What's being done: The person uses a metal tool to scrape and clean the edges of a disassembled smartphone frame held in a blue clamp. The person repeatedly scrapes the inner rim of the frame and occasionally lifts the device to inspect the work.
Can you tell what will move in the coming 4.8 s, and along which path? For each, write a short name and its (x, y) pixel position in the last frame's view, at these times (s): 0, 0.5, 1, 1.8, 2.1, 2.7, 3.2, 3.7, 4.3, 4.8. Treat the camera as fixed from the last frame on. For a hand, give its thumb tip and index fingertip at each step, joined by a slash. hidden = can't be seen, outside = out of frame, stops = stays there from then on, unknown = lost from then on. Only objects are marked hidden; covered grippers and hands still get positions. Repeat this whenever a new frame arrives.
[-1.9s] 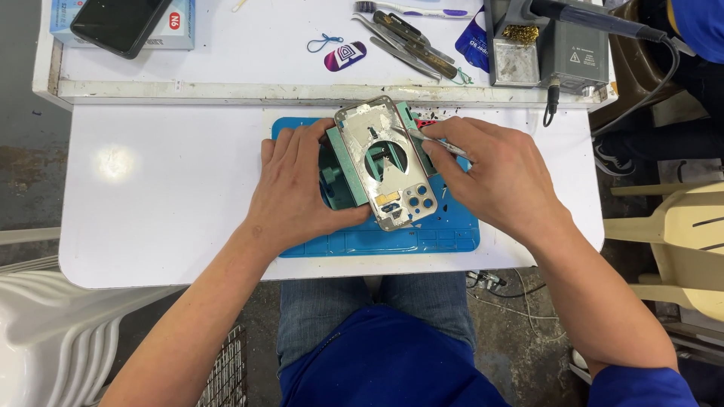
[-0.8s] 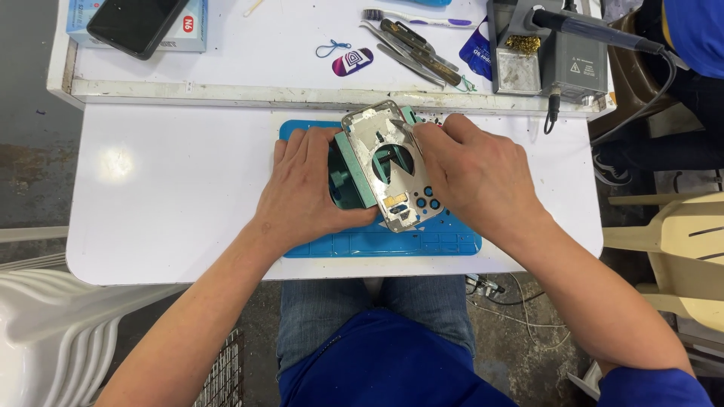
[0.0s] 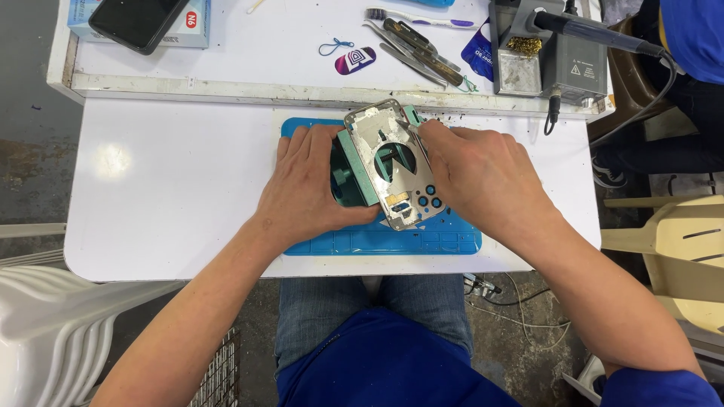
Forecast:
right hand: (444, 148)/(447, 159) (445, 151)/(437, 155) (434, 145)/(424, 145) (426, 148)/(416, 144) (430, 149)/(421, 150) (431, 141)/(423, 152) (432, 154)/(414, 147) (433, 143)/(421, 145) (427, 148)/(417, 149) (431, 140)/(425, 150)

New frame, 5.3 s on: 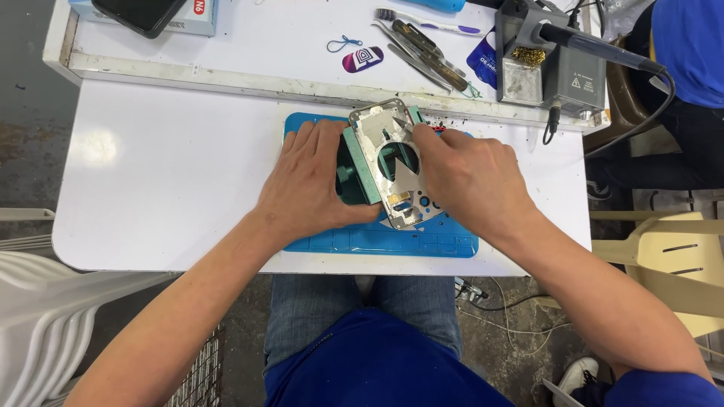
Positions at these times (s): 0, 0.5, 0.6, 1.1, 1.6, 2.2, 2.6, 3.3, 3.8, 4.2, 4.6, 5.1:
green clamp with silver phone frame: (391, 164) (393, 167) (393, 166) (392, 164) (392, 160) (391, 161) (392, 165) (391, 162) (393, 161) (392, 162) (399, 169) (402, 176)
metal scraping knife: (422, 137) (420, 138) (420, 135) hidden hidden hidden (415, 133) (411, 127) (414, 124) (413, 118) (459, 139) (427, 139)
left hand: (389, 214)/(350, 135) (391, 213)/(349, 136) (391, 214)/(349, 136) (389, 211)/(349, 136) (391, 211)/(347, 138) (390, 214)/(346, 138) (391, 212)/(346, 137) (390, 214)/(345, 137) (390, 213)/(345, 136) (390, 212)/(345, 136) (403, 224)/(344, 151) (409, 227)/(347, 151)
right hand: (433, 145)/(423, 149) (439, 139)/(436, 158) (439, 137)/(433, 154) (434, 145)/(420, 145) (435, 145)/(423, 148) (428, 136)/(428, 154) (429, 136)/(430, 152) (428, 133)/(429, 147) (428, 133)/(426, 140) (426, 126)/(424, 127) (449, 134)/(439, 134) (436, 125)/(437, 128)

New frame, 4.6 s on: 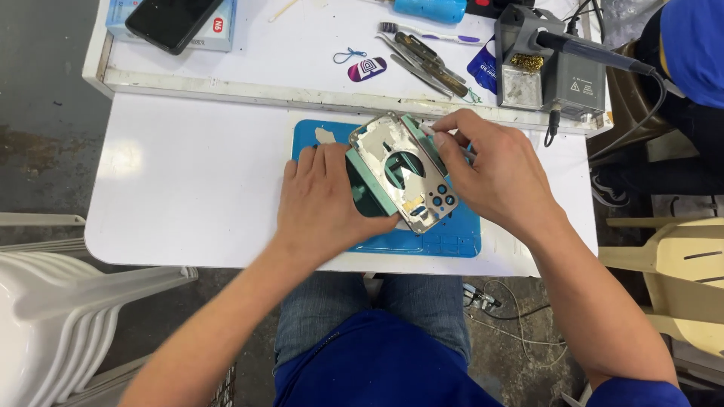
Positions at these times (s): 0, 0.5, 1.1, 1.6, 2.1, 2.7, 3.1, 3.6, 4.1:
metal scraping knife: (452, 144) (423, 144) (416, 144) (415, 140) (418, 137) (414, 141) (414, 144) (420, 142) hidden
right hand: (442, 139)/(434, 139) (431, 131)/(432, 134) (422, 131)/(430, 143) (424, 128)/(435, 146) (425, 127)/(435, 145) (425, 129)/(434, 148) (427, 133)/(435, 150) (429, 133)/(438, 148) (426, 126)/(435, 145)

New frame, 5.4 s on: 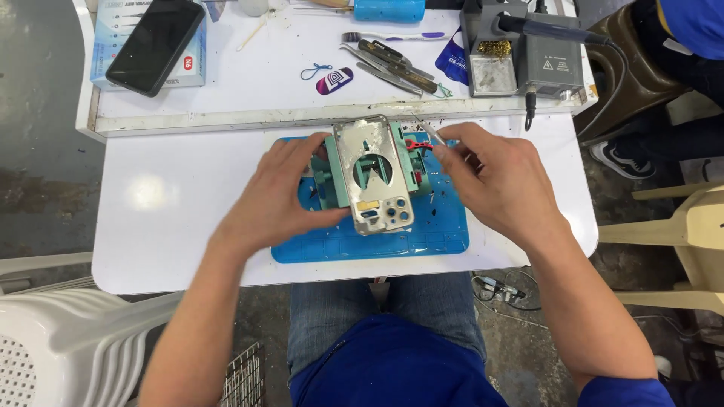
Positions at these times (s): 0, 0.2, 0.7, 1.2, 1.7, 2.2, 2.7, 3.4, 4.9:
green clamp with silver phone frame: (371, 174) (374, 175) (373, 174) (372, 171) (375, 172) (373, 172) (387, 147) (395, 137) (436, 109)
metal scraping knife: (442, 142) (456, 161) (430, 153) (424, 145) (482, 139) (452, 157) (471, 147) (494, 110) (534, 112)
left hand: (348, 214)/(327, 135) (343, 213)/(336, 130) (354, 215)/(342, 121) (360, 216)/(343, 124) (306, 154)/(301, 174) (323, 172)/(330, 152) (324, 136)/(328, 162) (329, 117)/(339, 135) (372, 125)/(379, 116)
right hand: (440, 153)/(440, 139) (446, 155)/(434, 147) (428, 153)/(420, 151) (427, 148)/(428, 153) (467, 139)/(469, 163) (436, 160)/(428, 151) (457, 152)/(437, 155) (465, 115)/(448, 117) (506, 101)/(496, 92)

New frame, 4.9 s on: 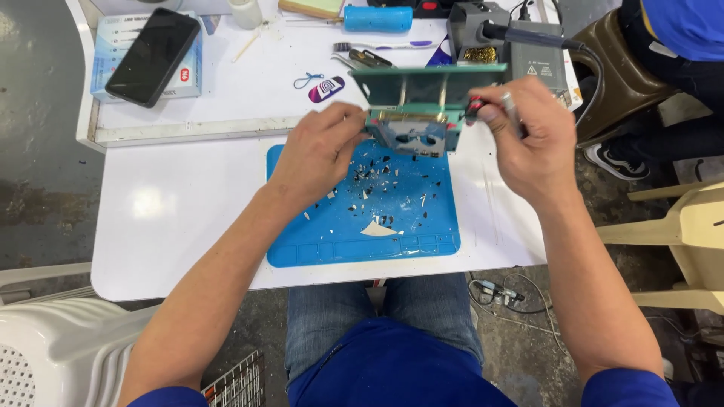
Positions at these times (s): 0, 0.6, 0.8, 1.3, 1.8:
green clamp with silver phone frame: (419, 111) (367, 166) (361, 167) stops
metal scraping knife: (511, 111) (433, 137) (429, 140) (469, 126) (658, 270)
left hand: (360, 128)/(366, 120) (317, 163)/(326, 159) (313, 161)/(321, 158) (484, 229)/(534, 196) (659, 396)/(671, 357)
right hand: (484, 101)/(475, 93) (416, 138)/(411, 153) (410, 137)/(410, 155) (452, 119)/(428, 138) (599, 288)/(598, 272)

